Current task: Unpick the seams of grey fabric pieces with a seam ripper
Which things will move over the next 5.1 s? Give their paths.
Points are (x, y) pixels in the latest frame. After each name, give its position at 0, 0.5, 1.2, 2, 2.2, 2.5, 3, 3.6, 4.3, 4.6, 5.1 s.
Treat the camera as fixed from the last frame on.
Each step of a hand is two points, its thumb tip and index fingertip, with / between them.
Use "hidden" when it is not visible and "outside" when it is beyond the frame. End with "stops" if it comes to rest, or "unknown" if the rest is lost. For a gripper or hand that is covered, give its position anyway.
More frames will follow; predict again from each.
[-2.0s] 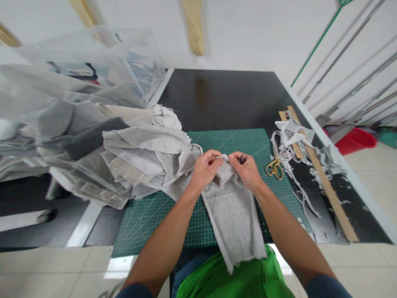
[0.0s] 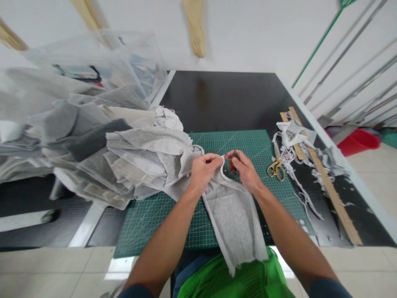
small black seam ripper: (236, 156) (230, 161) (232, 162) (236, 160) (233, 162) (233, 164) (236, 161) (236, 163) (234, 162) (234, 163) (240, 160)
left hand: (223, 160)/(223, 161) (220, 157)/(220, 158) (222, 161)/(224, 162) (223, 161)/(224, 161) (222, 160)/(224, 160) (224, 161)/(225, 161) (224, 161)/(225, 162) (224, 162)/(225, 163) (223, 161)/(224, 161) (223, 161)/(224, 162) (213, 152)/(215, 155)
right hand: (232, 158)/(228, 157) (224, 164)/(222, 151) (226, 164)/(221, 156) (228, 161)/(224, 157) (226, 164)/(223, 161) (226, 164)/(221, 164) (228, 162)/(224, 159) (228, 162)/(224, 164) (227, 163)/(223, 161) (227, 163)/(223, 164) (228, 161)/(229, 158)

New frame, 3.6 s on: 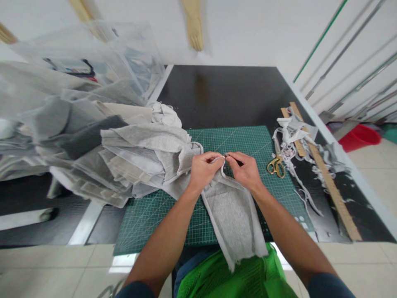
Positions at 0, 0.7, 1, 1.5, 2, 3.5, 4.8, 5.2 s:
light grey hemmed fabric piece: (233, 211) (234, 211) (234, 211) (232, 207) (229, 184) (225, 177) (225, 183) (225, 182)
small black seam ripper: (235, 160) (234, 160) (233, 160) (239, 157) (240, 159) (241, 149) (240, 158) (239, 158)
left hand: (223, 159)/(224, 160) (221, 158)/(223, 159) (222, 158)/(223, 160) (212, 149)/(213, 152) (188, 144)/(190, 146) (217, 157)/(219, 154) (224, 153)/(217, 169) (227, 159)/(225, 158)
right hand: (227, 159)/(223, 161) (226, 160)/(222, 159) (226, 160)/(222, 161) (227, 158)/(228, 155) (234, 164)/(234, 161) (236, 154)/(234, 153) (228, 160)/(230, 158) (228, 160)/(230, 162)

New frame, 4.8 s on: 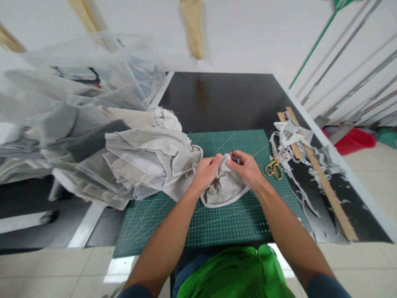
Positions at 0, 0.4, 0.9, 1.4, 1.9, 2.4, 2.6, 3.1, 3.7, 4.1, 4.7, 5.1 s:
small black seam ripper: (238, 160) (237, 160) (236, 160) (232, 160) (230, 160) (230, 160) (230, 160) (229, 160) (230, 160) (234, 161) stops
left hand: (223, 155)/(216, 171) (226, 161)/(224, 160) (221, 157)/(220, 158) (223, 159)/(224, 159) (223, 159)/(225, 161) (224, 158)/(226, 158) (224, 158)/(226, 158) (223, 158)/(225, 157) (223, 158)/(224, 158) (223, 158)/(224, 158) (221, 157)/(221, 157) (224, 159)/(225, 158)
right hand: (227, 162)/(228, 160) (227, 161)/(228, 164) (228, 159)/(226, 155) (227, 160)/(224, 154) (226, 160)/(224, 153) (227, 160)/(223, 154) (227, 160)/(222, 154) (226, 160)/(222, 155) stops

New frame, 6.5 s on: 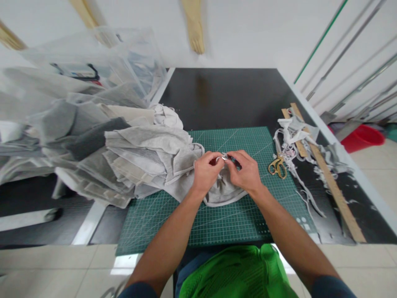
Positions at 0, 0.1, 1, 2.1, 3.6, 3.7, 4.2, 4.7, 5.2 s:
small black seam ripper: (234, 161) (233, 161) (233, 160) (236, 159) (239, 160) (242, 158) (239, 160) stops
left hand: (221, 159)/(225, 158) (221, 159)/(225, 158) (222, 159)/(225, 160) (219, 154)/(214, 151) stops
right hand: (228, 162)/(225, 157) (228, 161)/(225, 157) (229, 160)/(225, 159) (230, 159)/(227, 151) (233, 157)/(228, 156) (235, 156)/(229, 156) (231, 160)/(226, 158) stops

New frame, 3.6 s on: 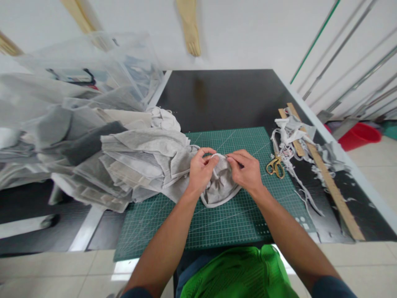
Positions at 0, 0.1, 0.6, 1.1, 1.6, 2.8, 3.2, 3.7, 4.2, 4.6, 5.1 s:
left hand: (219, 158)/(215, 154) (219, 158)/(214, 153) (219, 157)/(214, 153) (224, 162)/(214, 152) (223, 159)/(213, 154) (223, 159)/(214, 156) (224, 160)/(215, 156) (224, 160)/(215, 157) (225, 160)/(216, 157) (226, 161)/(217, 158) (224, 159)/(223, 158)

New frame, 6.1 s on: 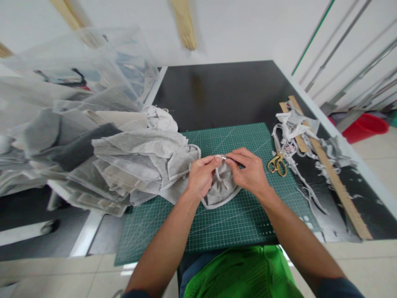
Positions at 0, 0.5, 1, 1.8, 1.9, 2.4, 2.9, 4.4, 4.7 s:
small black seam ripper: (234, 161) (235, 162) (246, 152) (242, 161) (241, 160) (245, 155) (239, 157) (236, 161) (236, 161)
left hand: (223, 159)/(224, 159) (225, 161)/(226, 160) (221, 157)/(222, 159) (221, 164)/(212, 151) (222, 164)/(213, 152) (223, 164)/(216, 154) (216, 158)/(210, 157) (222, 160)/(215, 159) (223, 160)/(216, 160)
right hand: (228, 160)/(222, 159) (228, 160)/(223, 159) (238, 150)/(235, 151) (228, 165)/(230, 165) (227, 165)/(228, 163) (233, 153)/(233, 158) (230, 160)/(227, 153) (227, 161)/(223, 159) (227, 162)/(223, 159)

